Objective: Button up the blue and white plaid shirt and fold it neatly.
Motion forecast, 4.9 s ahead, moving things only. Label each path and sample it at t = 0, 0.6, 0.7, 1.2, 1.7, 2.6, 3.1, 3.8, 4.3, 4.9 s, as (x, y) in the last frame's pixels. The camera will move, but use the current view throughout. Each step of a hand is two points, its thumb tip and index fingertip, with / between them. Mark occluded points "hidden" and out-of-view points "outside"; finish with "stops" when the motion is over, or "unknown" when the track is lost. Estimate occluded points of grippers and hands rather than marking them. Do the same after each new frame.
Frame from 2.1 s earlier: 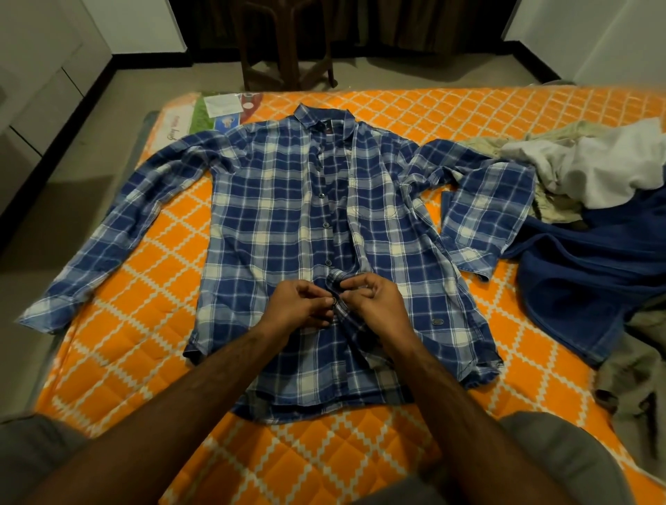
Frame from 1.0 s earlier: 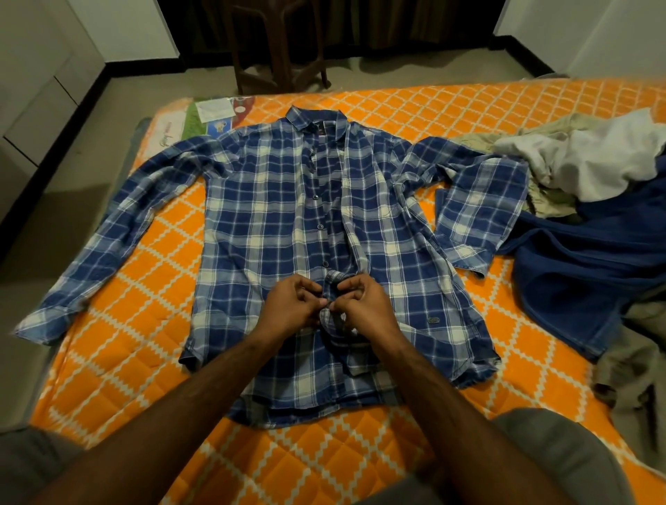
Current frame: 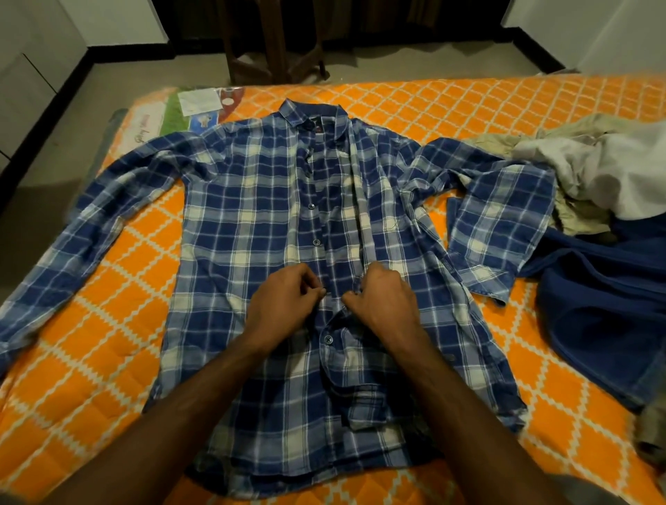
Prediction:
left hand: (325, 287)/(317, 287) (319, 285)/(317, 282) (320, 286)/(319, 281) (322, 287)/(320, 280) (322, 291)/(318, 286) (325, 278)/(322, 283) (318, 281)/(314, 280) (315, 245)/(315, 237) (315, 237)/(312, 239) (316, 245)/(317, 242)
right hand: (349, 291)/(368, 283) (344, 278)/(339, 270) (338, 280)/(339, 275) (336, 297)/(339, 278) (329, 280)/(338, 268) (324, 283)/(339, 269) (328, 283)/(345, 265) (322, 231)/(340, 238) (335, 244)/(338, 240) (327, 243)/(328, 242)

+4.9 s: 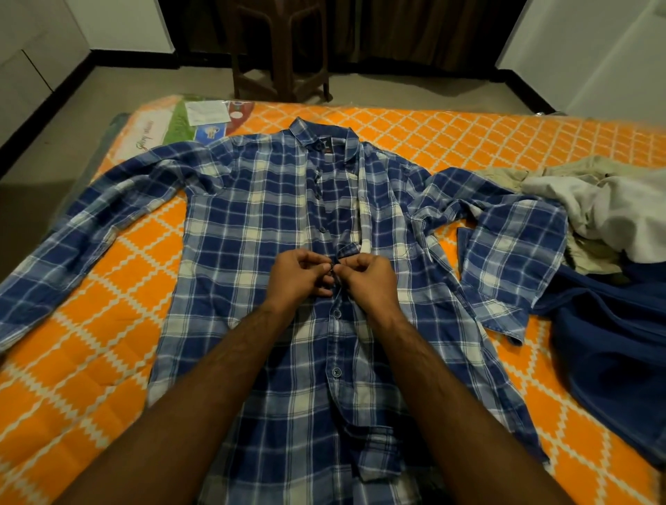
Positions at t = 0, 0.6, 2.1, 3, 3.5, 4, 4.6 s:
left hand: (325, 269)/(326, 266) (331, 265)/(330, 264) (313, 231)/(315, 228) (321, 231)/(320, 228) (318, 231)/(317, 226) (317, 227)/(317, 225) (313, 229)/(303, 215)
right hand: (337, 267)/(337, 267) (334, 270)/(336, 275) (356, 214)/(356, 204) (328, 224)/(336, 219) (324, 232)/(340, 220) (320, 230)/(332, 220) (321, 232)/(324, 231)

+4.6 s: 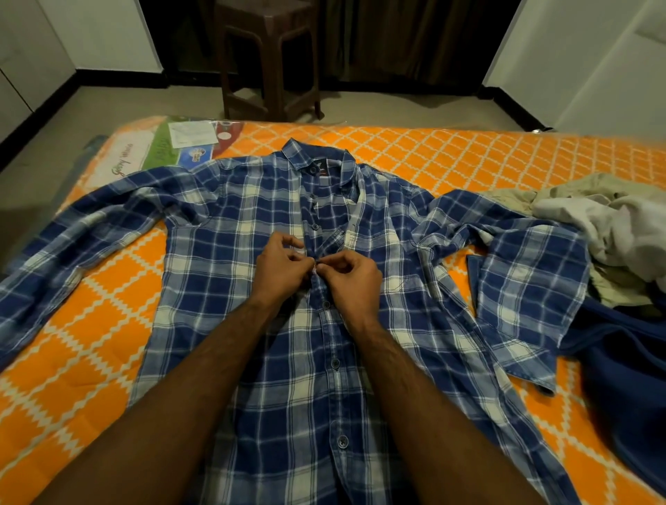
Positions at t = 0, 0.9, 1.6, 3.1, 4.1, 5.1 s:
blue and white plaid shirt: (331, 332) (332, 334) (334, 333) (333, 335) (333, 337) (329, 280)
left hand: (310, 261)/(299, 246) (319, 228)/(310, 227) (322, 225)/(321, 224) (311, 218)/(313, 221) (305, 186)/(311, 182) (319, 183)/(317, 189)
right hand: (319, 266)/(322, 264) (333, 233)/(349, 234) (331, 222)/(336, 219) (322, 227)/(323, 231) (343, 183)/(333, 181) (342, 161)/(348, 165)

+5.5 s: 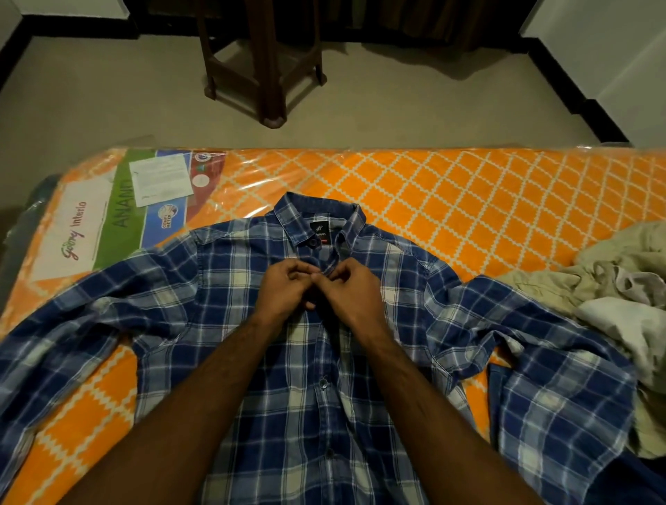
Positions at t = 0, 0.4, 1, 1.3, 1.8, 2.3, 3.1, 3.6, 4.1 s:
left hand: (314, 278)/(316, 274) (319, 277)/(317, 274) (321, 279)/(319, 273) (321, 281)/(317, 275) (320, 279)/(317, 278) (321, 275)/(318, 280) (303, 242)/(307, 239) (317, 243)/(313, 242) (312, 243)/(310, 240)
right hand: (316, 271)/(330, 280) (337, 274)/(341, 272) (332, 277)/(334, 271) (337, 272)/(341, 265) (332, 275)/(338, 270) (325, 276)/(341, 271) (338, 242)/(330, 236) (337, 252)/(331, 246) (340, 245)/(341, 245)

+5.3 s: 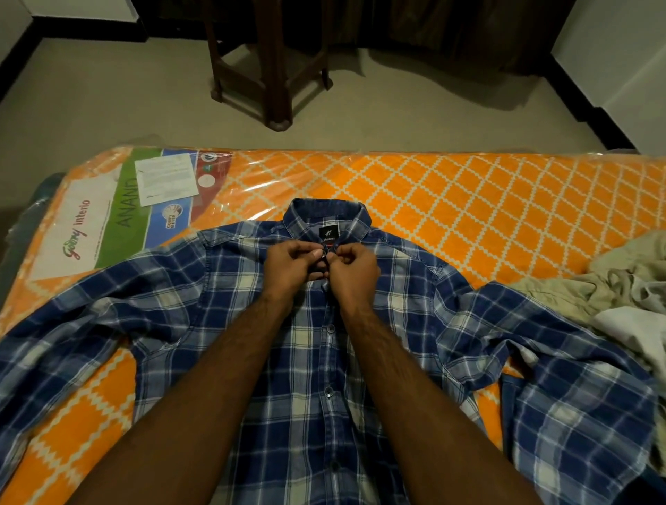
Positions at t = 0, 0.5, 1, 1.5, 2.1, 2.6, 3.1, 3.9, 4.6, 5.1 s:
blue and white plaid shirt: (331, 416) (330, 414) (331, 415) (331, 420) (324, 411) outside outside hidden hidden hidden
left hand: (317, 255)/(319, 251) (320, 253)/(320, 249) (321, 261)/(323, 250) (320, 254)/(301, 240) (233, 256)/(203, 233) (310, 336)/(320, 330) outside unknown
right hand: (333, 254)/(334, 252) (332, 255)/(328, 255) (329, 255)/(326, 258) (334, 257)/(333, 261) (327, 283)/(324, 282) (300, 301)/(285, 307) unknown

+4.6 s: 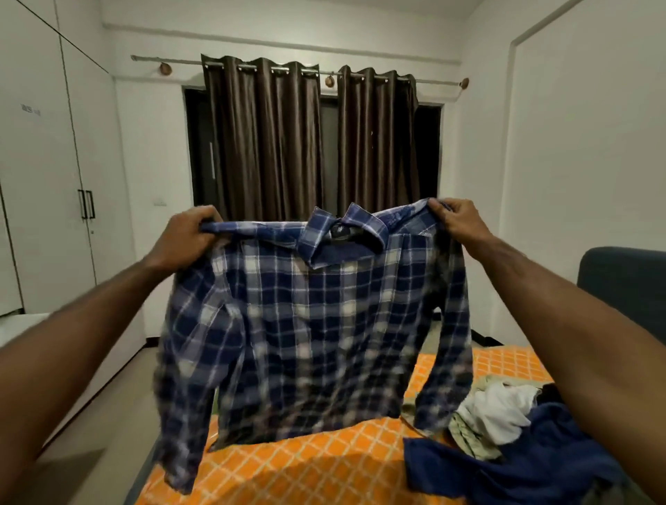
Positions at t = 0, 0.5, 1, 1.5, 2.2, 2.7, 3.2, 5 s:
blue and white plaid shirt: (323, 349) (317, 356) (316, 440) (317, 443) (318, 452) (319, 450) (317, 455) outside
right hand: (428, 201)/(426, 216) (440, 221)/(428, 235) (401, 287)/(396, 294) (375, 347)/(374, 348) (370, 456)/(374, 442) (392, 480)/(402, 488) outside outside

